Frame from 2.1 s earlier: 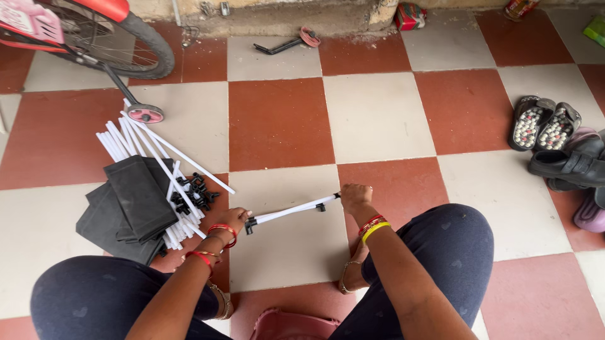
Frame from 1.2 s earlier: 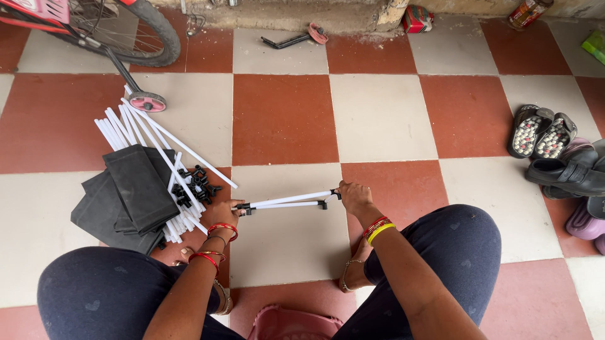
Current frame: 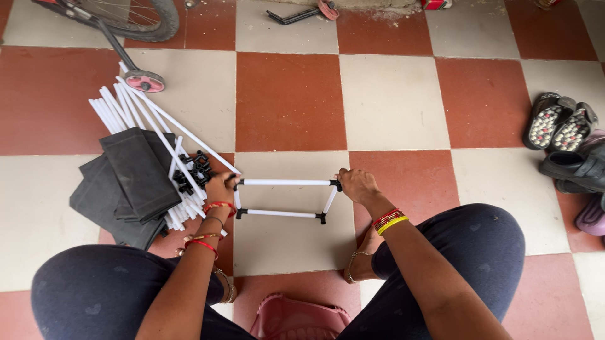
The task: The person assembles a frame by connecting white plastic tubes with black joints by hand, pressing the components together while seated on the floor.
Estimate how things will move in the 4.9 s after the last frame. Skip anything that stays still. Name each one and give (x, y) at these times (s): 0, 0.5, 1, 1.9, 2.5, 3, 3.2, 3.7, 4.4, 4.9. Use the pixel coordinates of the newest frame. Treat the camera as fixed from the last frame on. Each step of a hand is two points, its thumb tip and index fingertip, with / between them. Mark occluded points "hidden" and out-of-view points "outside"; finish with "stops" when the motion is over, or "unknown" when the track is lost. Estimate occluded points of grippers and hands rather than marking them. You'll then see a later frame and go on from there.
white tube frame with black corner joints: (285, 189) (289, 174) (299, 178) (298, 183) (298, 185) (298, 184) (299, 182) (300, 178) (291, 165) (305, 177)
left hand: (236, 177)/(237, 173) (234, 163)/(236, 161) (230, 157)/(238, 165) (229, 157)/(241, 172) (236, 163)/(241, 174) (243, 162)/(241, 172) (243, 159)/(236, 172) (240, 156)/(246, 169) (241, 162)/(248, 168) (269, 180)/(276, 183)
right hand: (337, 176)/(346, 179) (348, 151)/(354, 162) (369, 132)/(355, 152) (361, 135)/(348, 153) (357, 133)/(345, 153) (360, 131)/(349, 153) (363, 130)/(352, 151) (363, 131)/(346, 152) (345, 153)/(341, 151) (277, 196)/(274, 179)

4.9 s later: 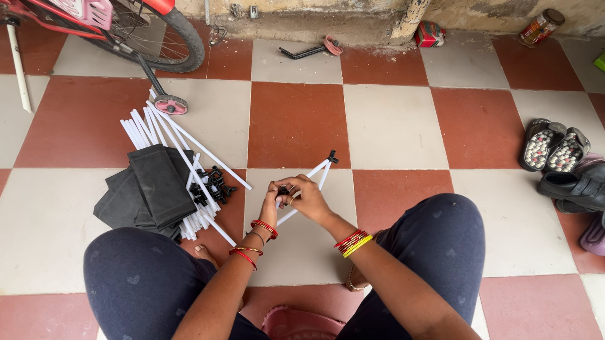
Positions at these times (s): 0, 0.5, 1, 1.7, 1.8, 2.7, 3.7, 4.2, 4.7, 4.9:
white tube frame with black corner joints: (306, 185) (309, 180) (307, 169) (292, 165) (292, 167) (288, 160) (288, 162) stops
white plastic tube: (216, 225) (216, 225) (216, 225) (216, 225) (216, 225) (212, 212) (229, 223) (238, 205) (269, 184) (275, 184)
left hand: (274, 189)/(281, 193) (277, 198)/(287, 198) (286, 215)/(292, 202) (281, 227)/(286, 215) (280, 227)/(285, 217) (241, 236)/(234, 239) (247, 233)/(242, 239) (253, 213)/(246, 215) (279, 193)/(272, 188) (282, 194)/(277, 191)
right hand: (280, 199)/(278, 184) (287, 199)/(285, 189) (299, 205)/(295, 198) (299, 206)/(295, 201) (297, 206)/(293, 202) (293, 203)/(291, 195) (295, 206)/(292, 198) stops

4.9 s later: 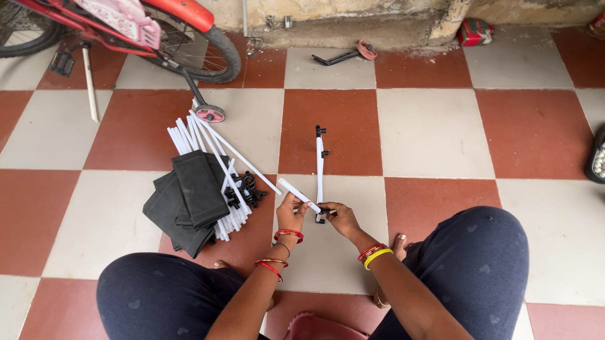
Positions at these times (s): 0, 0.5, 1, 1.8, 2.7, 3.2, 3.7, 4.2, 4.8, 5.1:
white tube frame with black corner joints: (320, 172) (317, 172) (317, 173) (324, 173) (326, 172) (325, 173) (325, 173) (331, 173) (333, 174) (323, 177)
white plastic tube: (299, 195) (302, 192) (305, 193) (315, 198) (324, 202) (324, 201) (325, 201) (323, 202) (312, 197) (303, 173)
left hand: (309, 202)/(304, 199) (308, 203)/(306, 198) (308, 204)/(307, 199) (311, 206)/(313, 193) (328, 209)/(316, 194) (330, 192)/(307, 205) (329, 197)/(315, 201) (316, 202)/(315, 200) (313, 204)/(304, 193) (287, 209)/(291, 195)
right hand: (325, 215)/(319, 207) (320, 220)/(315, 207) (321, 219)/(316, 209) (323, 219)/(317, 208) (324, 215)/(325, 205) (320, 215)/(324, 215) (322, 214)/(324, 216) (324, 216)/(323, 215) (313, 213)/(317, 214) (302, 204)/(304, 208)

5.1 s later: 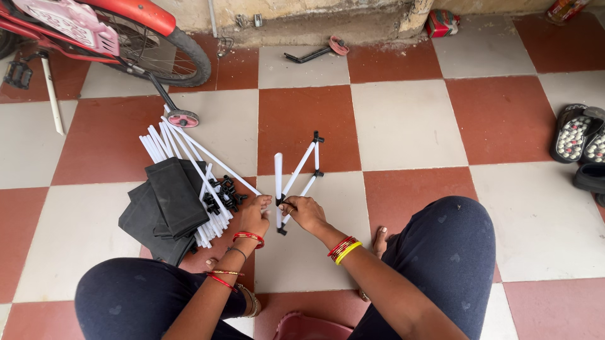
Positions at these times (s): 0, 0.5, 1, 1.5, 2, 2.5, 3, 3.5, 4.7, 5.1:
white tube frame with black corner joints: (300, 177) (264, 207) (238, 200) (235, 190) (242, 199) (236, 199) (243, 196) (247, 199) (302, 187) (303, 186)
white plastic tube: (279, 175) (303, 153) (312, 172) (318, 184) (315, 195) (313, 182) (320, 185) (322, 178) (233, 138) (234, 138)
left hand: (266, 211)/(270, 197) (281, 200)/(279, 178) (284, 195)/(276, 184) (282, 195)/(279, 184) (278, 195)/(277, 191) (281, 200)/(276, 196) (281, 190)/(277, 188) (283, 188)/(279, 188) (245, 167)/(254, 178) (242, 166)/(257, 178)
right hand: (281, 206)/(283, 209) (278, 194)/(278, 199) (298, 184)/(299, 173) (306, 186)/(304, 183) (306, 185)/(311, 204) (294, 188)/(299, 184) (309, 187)/(307, 187) (303, 178)/(307, 183) (362, 152)/(343, 169) (357, 143)/(353, 166)

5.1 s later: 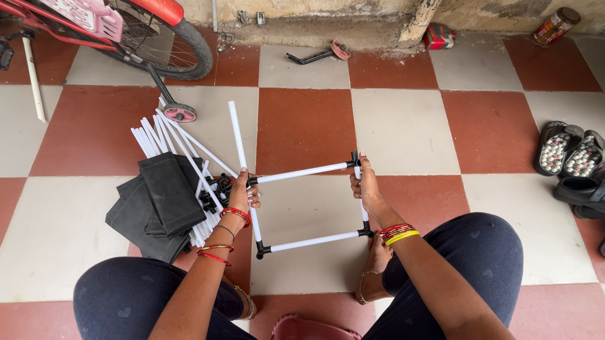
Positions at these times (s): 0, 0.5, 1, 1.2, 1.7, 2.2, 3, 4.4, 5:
white tube frame with black corner joints: (306, 191) (304, 190) (306, 188) (301, 184) (301, 186) (302, 196) (297, 201) (303, 196) (300, 192)
white plastic tube: (237, 137) (236, 136) (239, 142) (240, 147) (247, 190) (249, 191) (253, 190) (269, 186) (271, 181)
left hand: (244, 167)/(258, 180) (242, 165)/(252, 180) (247, 171)/(260, 181) (248, 172)/(256, 170) (259, 190)/(254, 185) (259, 194)/(257, 192) (262, 194)/(258, 198) (233, 219)/(233, 214) (203, 240)/(200, 237)
right hand: (365, 151)/(358, 173) (364, 153)/(345, 175) (366, 159)/(349, 165) (359, 164)/(351, 165) (349, 184)/(349, 172) (343, 198)/(348, 184) (296, 227)/(298, 195) (278, 233)/(277, 192) (283, 228)/(275, 188)

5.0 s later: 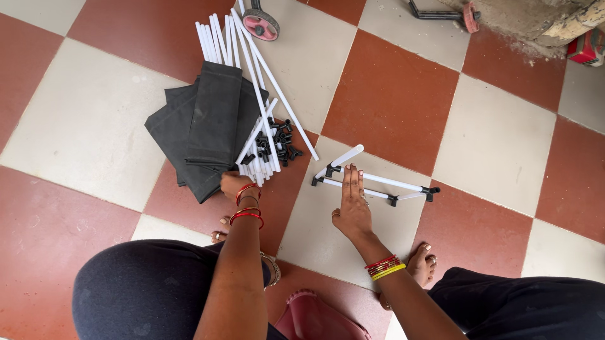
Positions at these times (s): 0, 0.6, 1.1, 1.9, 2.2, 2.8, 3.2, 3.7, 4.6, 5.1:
white tube frame with black corner joints: (376, 183) (378, 180) (377, 181) (378, 186) (377, 185) (378, 189) (378, 190) (378, 192) (370, 197) (375, 197)
white plastic tube: (348, 156) (350, 150) (350, 152) (346, 148) (339, 147) (336, 153) (334, 155) (349, 184) (325, 160) (326, 160)
white plastic tube: hidden hidden (257, 158) (269, 173) (290, 179) (324, 178) (325, 177) (327, 181) (404, 174) (454, 199)
left hand: (239, 180)/(237, 175) (261, 171)/(252, 173) (263, 175)/(257, 177) (282, 188)/(280, 201) (298, 198)/(301, 210) (324, 215)/(322, 214) (319, 172)/(322, 155) (359, 174)/(361, 170) (332, 149)/(330, 143) (329, 147)/(329, 143)
right hand: (340, 212)/(350, 166) (341, 210)/(352, 164) (344, 212)/(351, 165) (345, 218)/(348, 167) (343, 211)/(344, 167) (316, 204)/(319, 194) (322, 203)/(324, 195) (322, 202)/(324, 195) (414, 197)/(420, 181) (463, 205)/(467, 198)

